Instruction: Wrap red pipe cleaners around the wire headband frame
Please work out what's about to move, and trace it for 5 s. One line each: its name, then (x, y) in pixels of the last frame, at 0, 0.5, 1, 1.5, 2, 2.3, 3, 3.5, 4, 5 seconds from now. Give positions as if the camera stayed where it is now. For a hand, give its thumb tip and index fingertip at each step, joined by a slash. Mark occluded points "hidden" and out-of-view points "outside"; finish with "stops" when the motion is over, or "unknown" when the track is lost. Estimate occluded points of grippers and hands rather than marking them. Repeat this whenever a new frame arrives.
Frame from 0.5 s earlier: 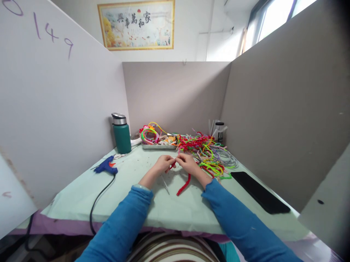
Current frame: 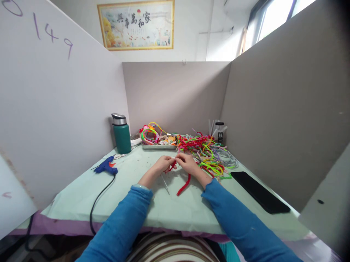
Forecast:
red pipe cleaner: (172, 167) (173, 168) (172, 172) (167, 150) (169, 150) (168, 150) (166, 151) (169, 152) (175, 159) (173, 164)
left hand: (177, 159)/(176, 166) (174, 165)/(175, 164) (176, 162)/(174, 165) (177, 157)/(174, 165) (178, 157)/(174, 166) (176, 157)/(174, 165) (174, 158)/(173, 160) (174, 160)/(176, 158) (174, 160)/(176, 160) (175, 159)/(175, 164)

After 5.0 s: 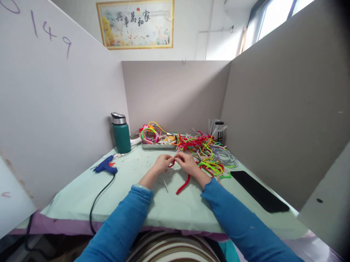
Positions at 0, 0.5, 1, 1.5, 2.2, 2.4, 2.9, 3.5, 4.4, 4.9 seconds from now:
red pipe cleaner: (172, 164) (171, 167) (174, 174) (177, 167) (170, 149) (171, 149) (171, 149) (169, 152) (165, 155) (172, 152)

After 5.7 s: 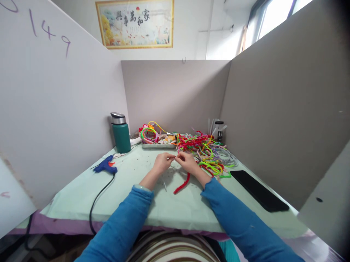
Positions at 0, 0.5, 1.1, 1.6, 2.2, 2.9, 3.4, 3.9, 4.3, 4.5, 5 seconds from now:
red pipe cleaner: (174, 157) (175, 157) (171, 169) (171, 172) (171, 172) (173, 173) (179, 166) (177, 153) (173, 150) (172, 150) (170, 153)
left hand: (174, 159)/(176, 157) (174, 157)/(176, 158) (174, 158)/(175, 159) (175, 160)/(175, 165) stops

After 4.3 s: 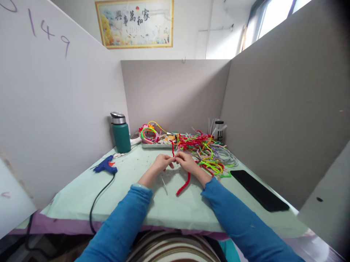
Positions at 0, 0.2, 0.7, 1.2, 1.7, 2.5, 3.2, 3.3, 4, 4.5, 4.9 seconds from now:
red pipe cleaner: (173, 150) (172, 150) (170, 153) (171, 155) (174, 152) (172, 158) (174, 159) (174, 159) (174, 159) (172, 163) (175, 169)

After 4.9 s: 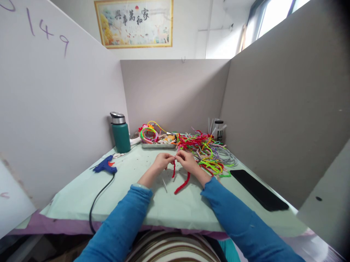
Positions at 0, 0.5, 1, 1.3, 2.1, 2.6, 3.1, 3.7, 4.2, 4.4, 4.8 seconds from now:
red pipe cleaner: (174, 169) (175, 169) (173, 169) (173, 167) (174, 161) (173, 151) (173, 151) (171, 151) (169, 154) (170, 154) (173, 151)

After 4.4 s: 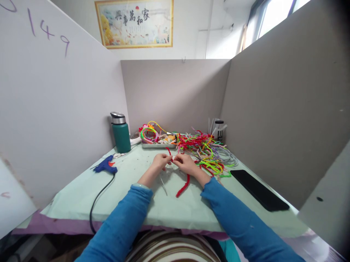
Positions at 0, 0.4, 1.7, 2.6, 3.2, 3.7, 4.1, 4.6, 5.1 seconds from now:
red pipe cleaner: (170, 154) (173, 152) (173, 158) (174, 159) (170, 167) stops

